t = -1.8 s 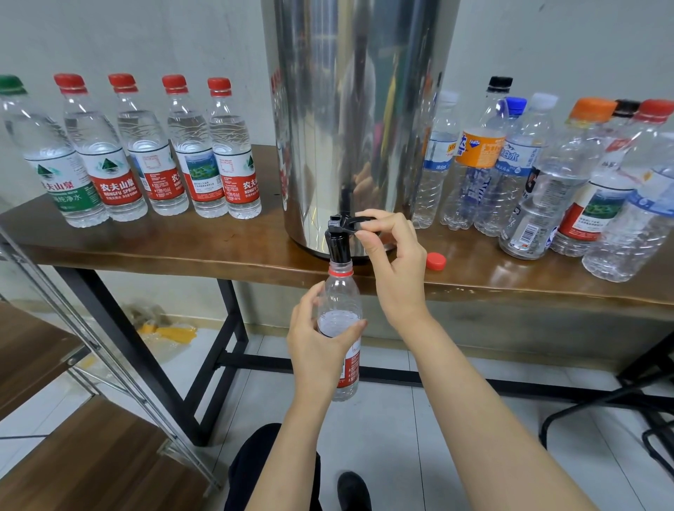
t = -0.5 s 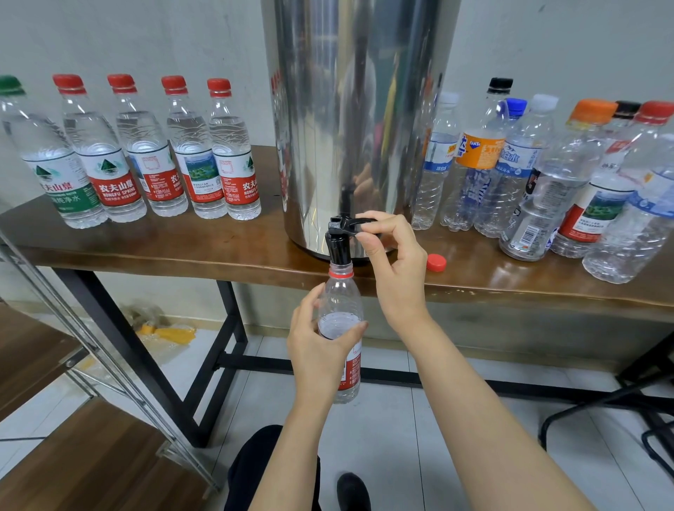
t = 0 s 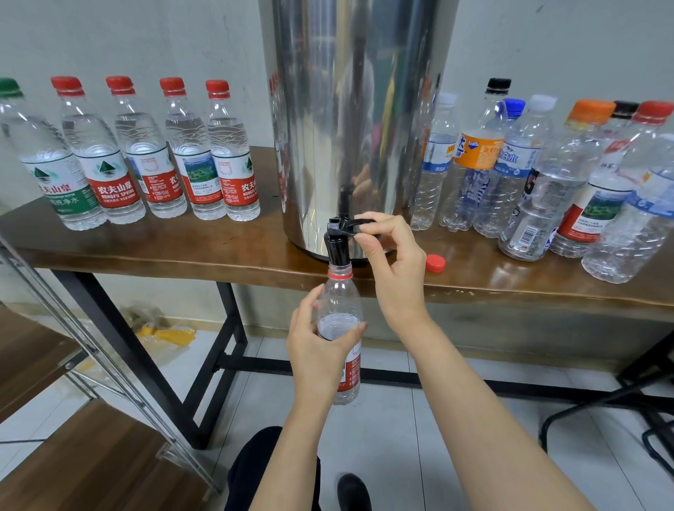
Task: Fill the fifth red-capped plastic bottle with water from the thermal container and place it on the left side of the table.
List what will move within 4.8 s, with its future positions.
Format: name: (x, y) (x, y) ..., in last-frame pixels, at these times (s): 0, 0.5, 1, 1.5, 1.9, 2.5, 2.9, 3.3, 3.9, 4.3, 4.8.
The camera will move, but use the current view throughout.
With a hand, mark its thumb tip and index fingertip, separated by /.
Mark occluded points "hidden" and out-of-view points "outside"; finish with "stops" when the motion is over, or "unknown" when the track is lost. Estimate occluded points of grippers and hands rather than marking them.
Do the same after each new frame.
black dispenser tap lever: (358, 223) (358, 224) (358, 223) (357, 223) (357, 223) (357, 223) (358, 222) (356, 233) (344, 231) (325, 210) (329, 206)
right hand: (363, 229)/(359, 227) (363, 229)/(359, 226) (363, 228)/(358, 227) (362, 228)/(359, 226) (362, 229)/(359, 225) (362, 231)/(358, 227) (363, 229)/(359, 227) (359, 242)/(359, 234) (351, 226)/(357, 220) (319, 195)/(312, 187) (414, 223)/(417, 206)

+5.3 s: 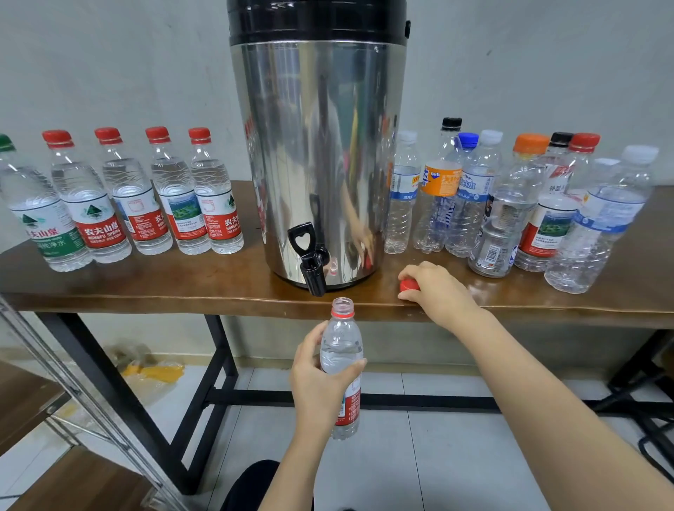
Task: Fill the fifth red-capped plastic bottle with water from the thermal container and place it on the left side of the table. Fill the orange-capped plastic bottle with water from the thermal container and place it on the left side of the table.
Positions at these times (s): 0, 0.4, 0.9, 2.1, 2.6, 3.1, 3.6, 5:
clear water bottle with red label: (342, 363) (372, 350) (373, 358) (105, 226) (89, 205) (47, 206) (42, 207) hidden
red bottle cap: (409, 284) (396, 261) (380, 284) (104, 145) (92, 147) (36, 149) (23, 146) hidden
left hand: (364, 359)/(335, 325) (394, 351)/(365, 303) (400, 350)/(369, 299) (166, 209)/(110, 181) (170, 235)/(84, 201) (117, 254)/(38, 223) (105, 246)/(29, 220) (451, 234)/(450, 217)
right hand: (400, 291)/(401, 277) (396, 272)/(379, 253) (373, 295)/(363, 277) (208, 252)/(202, 242) (206, 268)/(206, 249) (216, 281)/(216, 266) (214, 281)/(216, 267) (486, 244)/(481, 235)

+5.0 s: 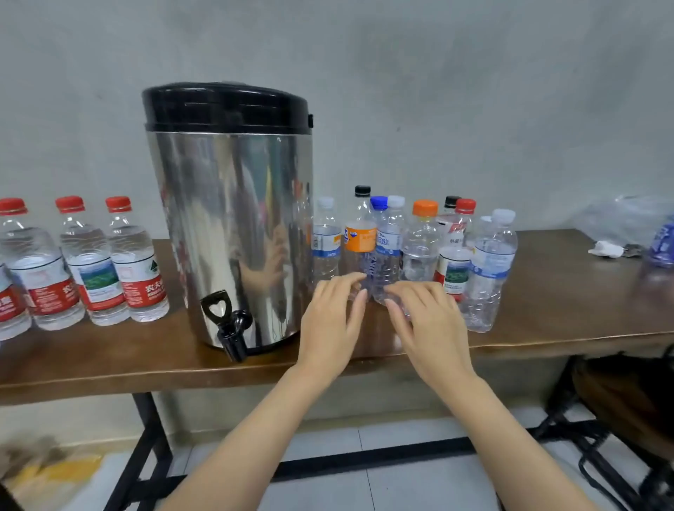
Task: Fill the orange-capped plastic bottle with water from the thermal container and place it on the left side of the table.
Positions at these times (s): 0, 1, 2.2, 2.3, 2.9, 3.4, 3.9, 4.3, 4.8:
black dispenser tap lever: (217, 308) (217, 308) (217, 308) (217, 308) (217, 308) (217, 308) (217, 308) (224, 302) (225, 330)
clear Gatorade bottle: (420, 253) (416, 266) (307, 394) (302, 394) (276, 395) (289, 413) (268, 420) (253, 416) (251, 411)
orange bottle cap: (425, 208) (424, 211) (282, 342) (273, 341) (237, 340) (172, 344) (163, 346) (154, 348) (138, 352)
left hand: (363, 291)/(363, 275) (372, 318)/(363, 301) (296, 341)/(322, 317) (308, 348)/(313, 313) (263, 341)/(273, 316) (184, 349)/(177, 333) (202, 288)/(204, 263) (228, 299)/(239, 283) (238, 354)/(228, 337)
right hand: (391, 299)/(390, 289) (403, 245)/(425, 204) (272, 404)/(302, 333) (263, 408)/(297, 334) (235, 415)/(274, 335) (256, 426)/(287, 360) (235, 431)/(272, 368) (220, 420)/(257, 360) (216, 414)/(251, 354)

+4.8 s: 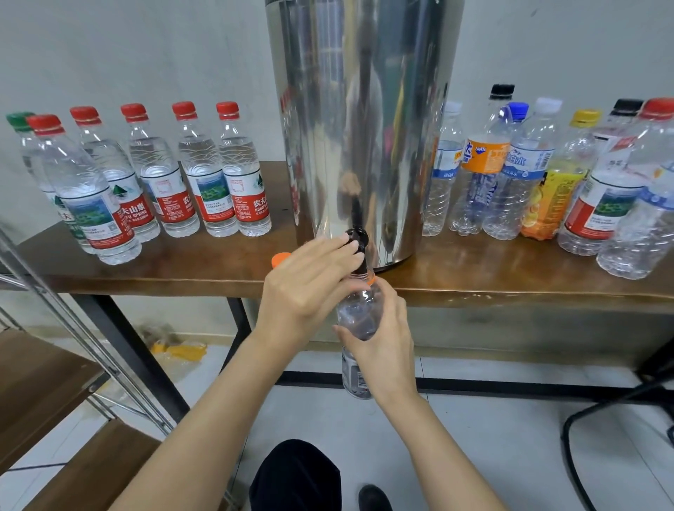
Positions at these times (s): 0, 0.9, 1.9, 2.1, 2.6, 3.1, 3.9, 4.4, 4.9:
black dispenser tap lever: (349, 245) (333, 244) stops
left hand: (362, 271)/(351, 253) (324, 252)/(333, 250) (322, 255)/(334, 250) stops

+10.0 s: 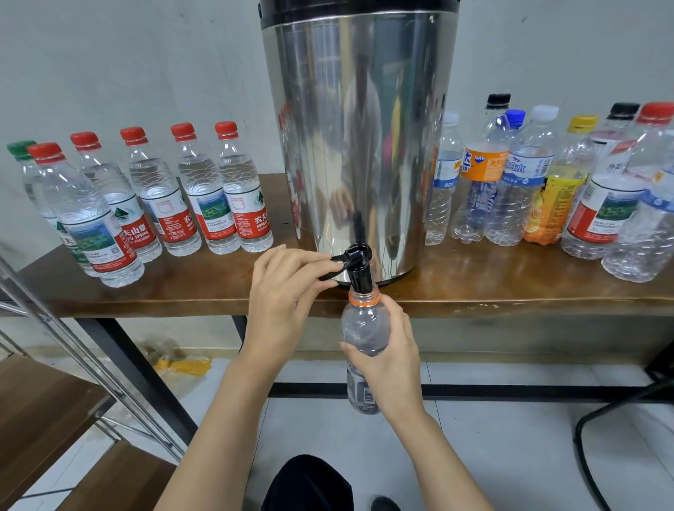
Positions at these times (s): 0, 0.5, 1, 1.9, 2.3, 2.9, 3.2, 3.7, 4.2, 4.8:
black dispenser tap lever: (337, 264) (353, 236) stops
clear Gatorade bottle: (365, 343) (366, 341) (367, 347) (349, 376) (348, 377) (330, 373) (312, 369) (266, 323) (201, 233) (158, 207)
orange bottle cap: hidden hidden (289, 276) (331, 311) (333, 311) (311, 303) (296, 304) (255, 251) (174, 159) (133, 148)
left hand: (328, 273)/(336, 263) (350, 227)/(360, 218) (300, 278)/(283, 254) (344, 320)/(336, 283) (328, 320)/(340, 287) (337, 300)/(311, 267) (301, 297)/(299, 266) (202, 251)/(225, 236) (237, 262)/(189, 232) (199, 234)/(129, 224)
right hand: (340, 347)/(372, 295) (342, 344)/(373, 292) (340, 350)/(373, 297) (313, 383)/(346, 312) (313, 384)/(343, 310) (295, 377)/(324, 307) (279, 379)/(305, 303) (240, 332)/(261, 256) (199, 222)/(217, 166) (239, 275)/(241, 250)

